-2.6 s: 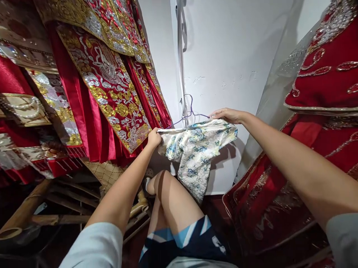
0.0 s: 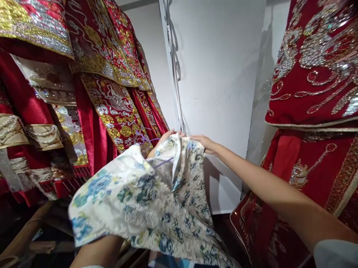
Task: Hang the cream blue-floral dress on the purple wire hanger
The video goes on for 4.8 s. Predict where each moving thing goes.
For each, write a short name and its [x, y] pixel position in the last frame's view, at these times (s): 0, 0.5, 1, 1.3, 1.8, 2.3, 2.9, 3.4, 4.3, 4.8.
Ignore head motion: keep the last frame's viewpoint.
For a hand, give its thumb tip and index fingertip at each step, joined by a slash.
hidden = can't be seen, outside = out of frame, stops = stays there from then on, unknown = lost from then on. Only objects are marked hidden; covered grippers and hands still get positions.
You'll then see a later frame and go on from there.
cream blue-floral dress: [165, 205] [193, 180] [182, 171] [178, 170] [181, 169] [181, 171] [185, 170] [185, 170] [178, 170] [195, 182]
purple wire hanger: [154, 150] [180, 141] [174, 142] stops
left hand: [173, 125]/[180, 134] [168, 170]/[175, 168] [181, 193]/[175, 186] [181, 194]/[176, 186] [183, 194]/[180, 189] [176, 200]/[169, 195] [189, 193]/[191, 194] [192, 196]/[194, 199] [146, 148]/[150, 150] [177, 167]/[180, 173]
right hand: [187, 136]/[187, 141] [219, 130]/[216, 135] [210, 168]/[211, 170] [185, 182]/[186, 188] [189, 183]/[191, 189] unknown

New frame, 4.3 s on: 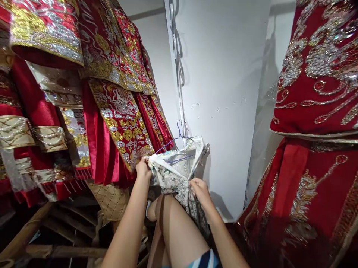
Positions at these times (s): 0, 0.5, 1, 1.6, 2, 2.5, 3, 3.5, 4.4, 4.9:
cream blue-floral dress: [180, 175] [197, 187] [196, 200] [184, 182] [188, 180] [189, 183] [194, 177] [193, 181] [163, 234] [169, 230]
purple wire hanger: [181, 142] [181, 142] [181, 142] [181, 142] [181, 142] [185, 146] [181, 143] [178, 139] [153, 163] [153, 172]
left hand: [148, 151]/[152, 153] [179, 172]/[181, 178] [194, 174]/[194, 164] [155, 177]/[158, 177] [156, 159]/[161, 156] [164, 152]/[169, 150] [160, 146]/[160, 144] [163, 142]/[163, 145] [181, 147]/[185, 144] [171, 145]/[171, 144]
right hand: [189, 179]/[191, 186] [196, 197]/[200, 202] [187, 173]/[188, 176] [193, 154]/[192, 154] [197, 157]/[200, 162] [203, 163]/[198, 156] [210, 149]/[214, 154] [211, 147]/[205, 151] [189, 162]/[191, 168] [206, 157]/[205, 164]

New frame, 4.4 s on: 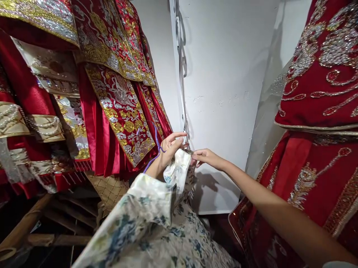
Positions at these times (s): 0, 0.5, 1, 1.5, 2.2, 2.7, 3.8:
cream blue-floral dress: [165, 223] [171, 220] [209, 180] [196, 171] [182, 168] [181, 167] [187, 166]
purple wire hanger: [158, 153] [157, 163] [197, 129] [184, 136] stops
left hand: [184, 139]/[187, 137] [173, 138]/[173, 136] [159, 156]/[170, 156] [185, 184]/[183, 181] [186, 195]/[191, 197] [187, 197]/[188, 194] [189, 181]/[189, 180]
right hand: [190, 155]/[192, 161] [208, 150]/[206, 158] [246, 125]/[245, 131] [222, 147]/[219, 149] [188, 183]/[190, 190] [188, 190]/[191, 197] [188, 140]/[188, 144]

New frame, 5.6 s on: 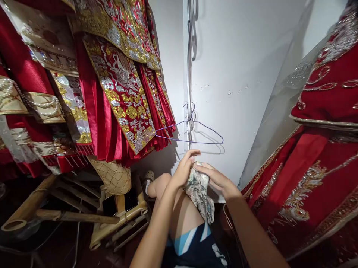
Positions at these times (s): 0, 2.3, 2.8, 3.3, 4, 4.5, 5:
cream blue-floral dress: [200, 192] [199, 167] [195, 164] [199, 166] hidden hidden [188, 161]
purple wire hanger: [188, 128] [192, 121] [191, 123] [192, 123] hidden hidden [190, 124]
left hand: [194, 157]/[201, 153] [183, 122]/[178, 123] [182, 123]/[180, 129] [173, 129]/[169, 133] unknown
right hand: [193, 165]/[188, 167] [216, 132]/[208, 144] unknown

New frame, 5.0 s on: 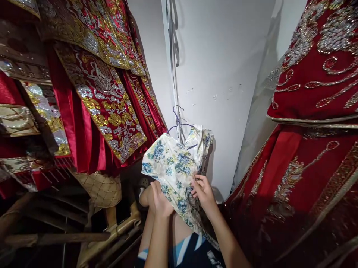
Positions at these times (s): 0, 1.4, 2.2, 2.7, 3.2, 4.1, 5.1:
cream blue-floral dress: [178, 167] [182, 161] [181, 167] [179, 167] [195, 178] [198, 191] [183, 174]
right hand: [191, 180]/[194, 179] [182, 188]/[181, 193] [180, 139]/[179, 142] [182, 158]/[183, 162] [188, 188]/[190, 196] [201, 168]/[199, 167] [199, 154]/[193, 148]

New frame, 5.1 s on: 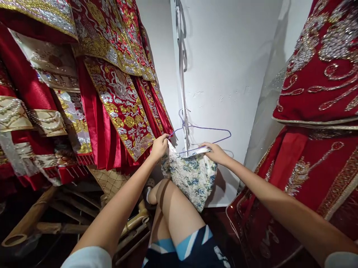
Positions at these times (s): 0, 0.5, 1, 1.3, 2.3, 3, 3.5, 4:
cream blue-floral dress: [191, 173] [198, 165] [204, 175] [205, 168] [189, 172] [185, 168] [182, 163] [183, 165]
purple wire hanger: [190, 132] [183, 129] [187, 130] [185, 124] [195, 132] [184, 132] stops
left hand: [165, 141]/[170, 140] [164, 138]/[162, 139] [169, 142]/[166, 147] [169, 131]/[169, 132] [157, 151]/[168, 152] [179, 179]/[175, 175] [188, 187]/[179, 175] [176, 186]/[168, 184]
right hand: [206, 154]/[200, 148] [215, 134]/[217, 138] [224, 135]/[217, 137] [221, 117]/[217, 113] [209, 152]/[211, 136] [188, 168]/[179, 162] [189, 178]/[194, 187] [193, 182]/[196, 190]

